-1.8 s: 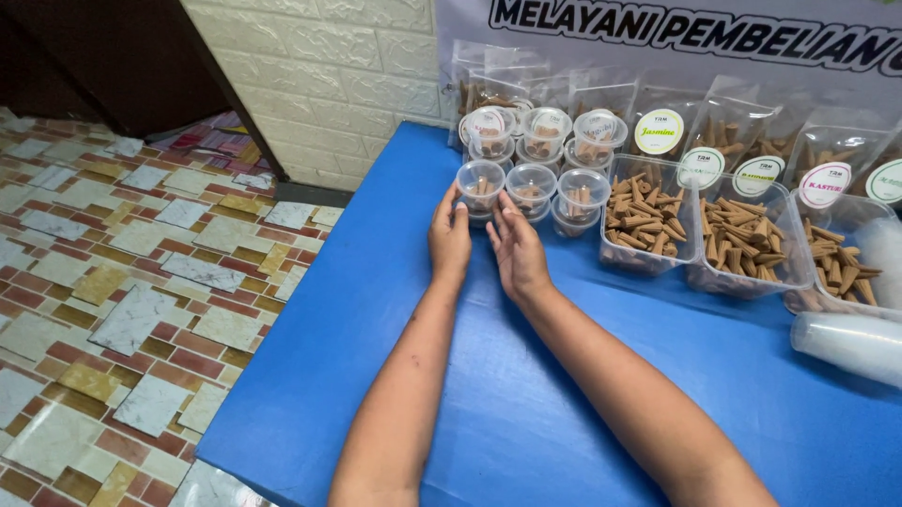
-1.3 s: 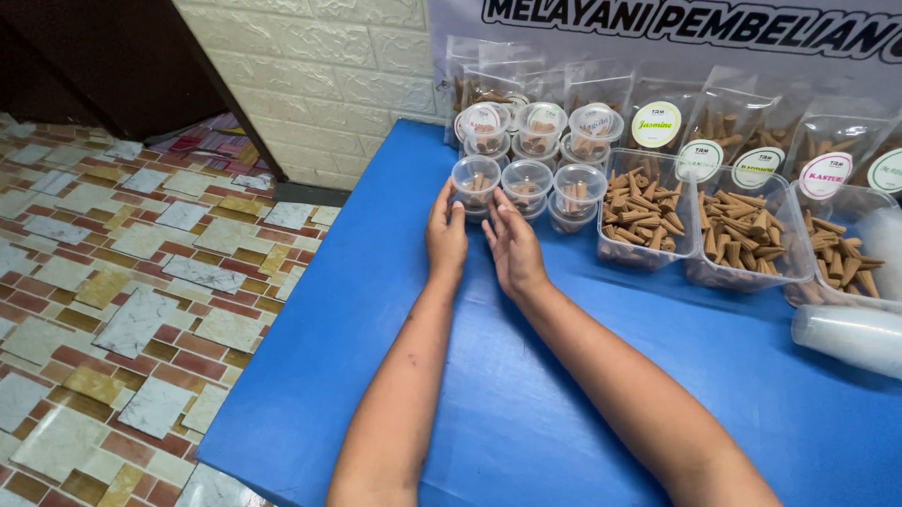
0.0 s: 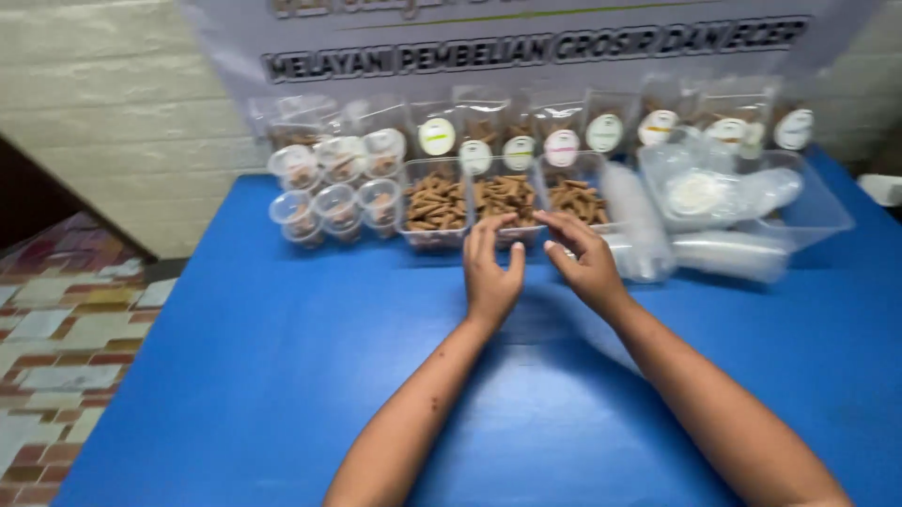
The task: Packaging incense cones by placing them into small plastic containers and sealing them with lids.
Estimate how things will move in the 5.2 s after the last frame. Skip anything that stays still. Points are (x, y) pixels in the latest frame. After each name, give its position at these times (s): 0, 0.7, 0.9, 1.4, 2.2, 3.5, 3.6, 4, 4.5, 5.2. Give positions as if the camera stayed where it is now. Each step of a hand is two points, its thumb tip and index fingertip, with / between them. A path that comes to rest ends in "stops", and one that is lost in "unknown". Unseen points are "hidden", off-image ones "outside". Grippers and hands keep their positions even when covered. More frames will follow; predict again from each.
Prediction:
small clear plastic cup: hidden hidden (569, 258) (544, 214) (553, 213) stops
brown incense cone: hidden hidden hidden hidden hidden (581, 179) (571, 196) (563, 207) (553, 220) (554, 219)
left hand: (519, 248)/(514, 217) (570, 282)/(582, 234) (561, 281)/(564, 238) (558, 234)/(526, 198) (566, 236)/(531, 198) stops
right hand: (542, 246)/(536, 216) (601, 275)/(596, 245) (607, 274)/(602, 243) (600, 272)/(596, 243) (564, 206)/(580, 232) (587, 175)/(585, 198) (580, 176)/(571, 203) (552, 201)/(553, 226) (584, 173)/(564, 195) (568, 211)/(582, 226)

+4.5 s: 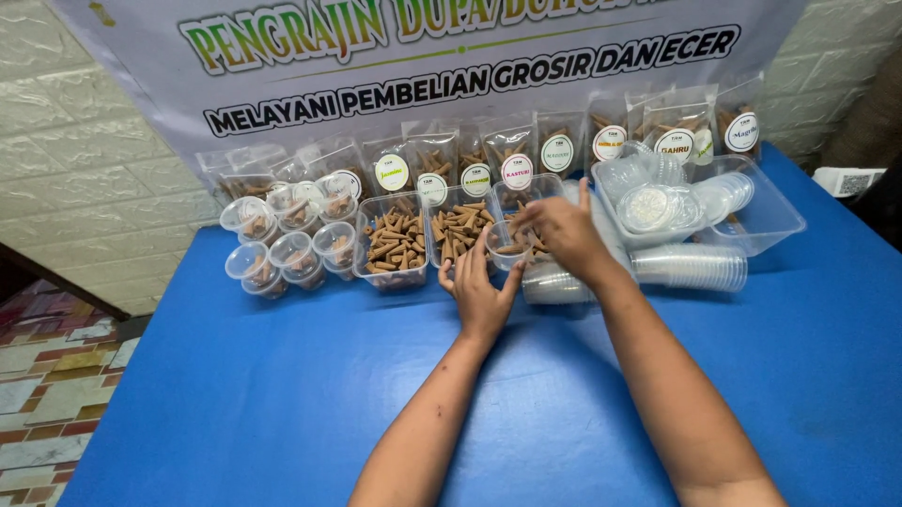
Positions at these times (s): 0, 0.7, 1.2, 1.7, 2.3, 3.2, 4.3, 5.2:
right hand: (527, 203)/(515, 224) (526, 237)/(543, 248) (528, 238)/(538, 248) (525, 237)/(538, 251) (522, 238)/(544, 255) (504, 229)/(511, 259) (536, 231)/(551, 237) (539, 226)/(548, 226)

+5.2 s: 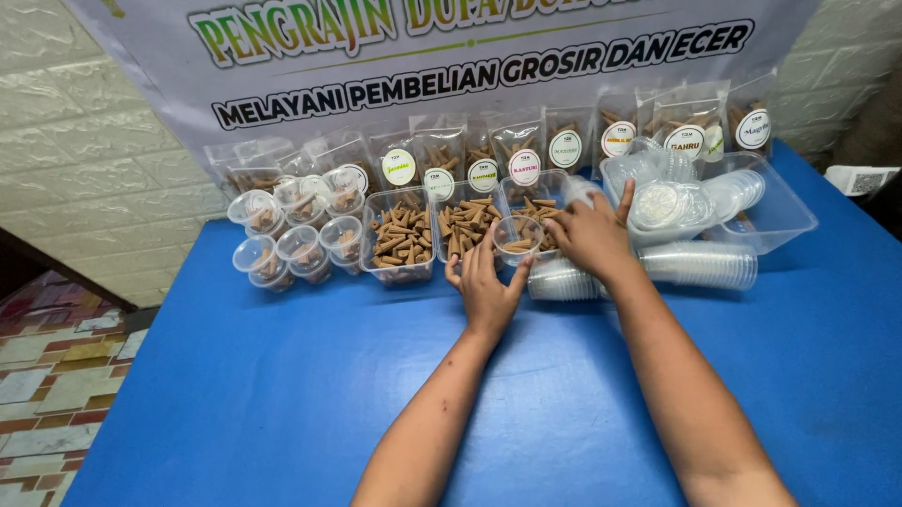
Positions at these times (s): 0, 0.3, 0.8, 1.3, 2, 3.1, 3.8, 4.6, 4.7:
brown incense cone: hidden hidden hidden (538, 207) (524, 230) (519, 242) (513, 237) hidden hidden
right hand: (546, 223)/(556, 223) (527, 239)/(533, 235) (524, 237)/(531, 238) (528, 216)/(534, 229) (521, 231)/(528, 238) (513, 227)/(536, 257) (525, 234)/(536, 248) (538, 223)/(537, 219) (539, 221)/(540, 208)

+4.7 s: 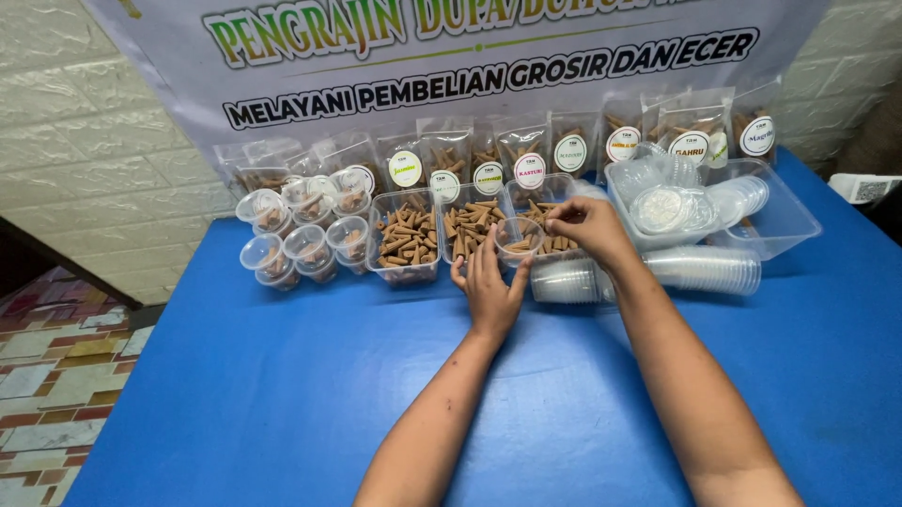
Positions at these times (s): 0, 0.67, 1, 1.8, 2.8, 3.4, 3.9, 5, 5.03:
small clear plastic cup: (517, 241) (515, 239) (516, 239) (522, 238) (666, 227) (747, 240) stops
brown incense cone: (541, 221) (512, 242) (513, 240) (520, 241) hidden hidden hidden hidden hidden
left hand: (532, 260)/(493, 226) (532, 259)/(495, 226) (532, 259)/(495, 225) (529, 263)/(497, 225) (662, 260)/(633, 202) (732, 270)/(726, 214) (742, 269)/(722, 213) stops
right hand: (543, 226)/(544, 213) (517, 239)/(522, 237) (516, 238)/(523, 237) (519, 261)/(521, 210) (660, 253)/(678, 196) (737, 261)/(759, 211) (784, 235)/(773, 200) (773, 198)/(777, 185) (778, 195)/(783, 186)

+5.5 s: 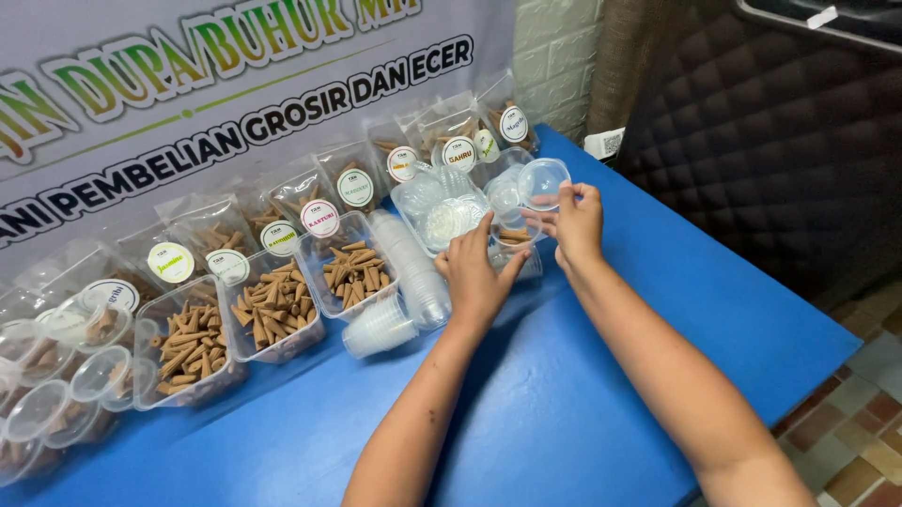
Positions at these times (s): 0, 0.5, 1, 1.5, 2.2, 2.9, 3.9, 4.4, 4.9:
small clear plastic cup: (514, 232) (508, 233) (506, 235) (477, 256) (263, 427) (225, 475) stops
round clear plastic lid: (544, 184) (540, 177) (557, 179) (528, 192) (309, 342) (278, 361) (281, 368) (276, 361) (277, 368)
left hand: (527, 257)/(490, 213) (524, 256)/(486, 215) (524, 259)/(487, 216) (497, 276)/(456, 229) (312, 419)/(262, 376) (302, 377)/(286, 353) (273, 380)/(266, 366) (275, 386)/(276, 372) (272, 388)/(257, 358)
right hand: (568, 181)/(565, 186) (551, 184)/(549, 175) (560, 178)/(560, 188) (530, 197)/(531, 203) (312, 343)/(320, 350) (295, 362)/(298, 363) (298, 348)/(300, 344) (285, 363)/(287, 348) (292, 357)/(296, 348)

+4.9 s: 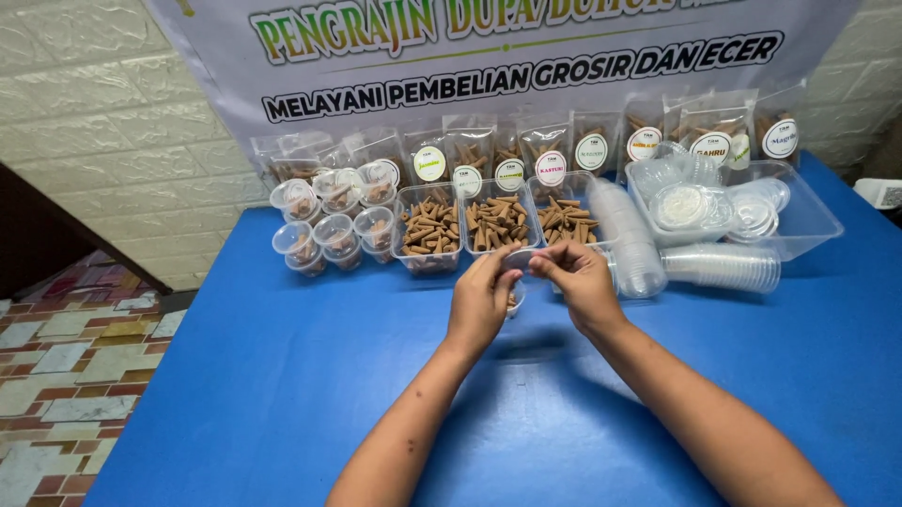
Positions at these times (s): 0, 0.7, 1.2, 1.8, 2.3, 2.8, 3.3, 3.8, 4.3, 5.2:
small clear plastic cup: (513, 299) (513, 299) (513, 299) (513, 299) (513, 299) (513, 299) (513, 299) (513, 299) (508, 284) (510, 262)
round clear plastic lid: (521, 259) (521, 263) (513, 259) (513, 269) (518, 261) (518, 265) (522, 262) (525, 259) (521, 279) (512, 253)
left hand: (520, 269)/(521, 242) (526, 276)/(525, 261) (505, 265)/(498, 242) (509, 263)/(518, 255) (517, 279)/(519, 270) (521, 275)/(517, 252) (523, 272)/(524, 260) (523, 309)/(499, 238) (526, 306)/(503, 248) (495, 255)/(492, 241)
right hand: (530, 257)/(533, 253) (530, 260)/(535, 253) (540, 261)/(534, 222) (519, 269)/(514, 261) (529, 258)/(526, 254) (533, 261)/(531, 258) (538, 252)/(537, 252) (538, 259)/(545, 234) (527, 268)/(528, 250) (530, 258)/(527, 242)

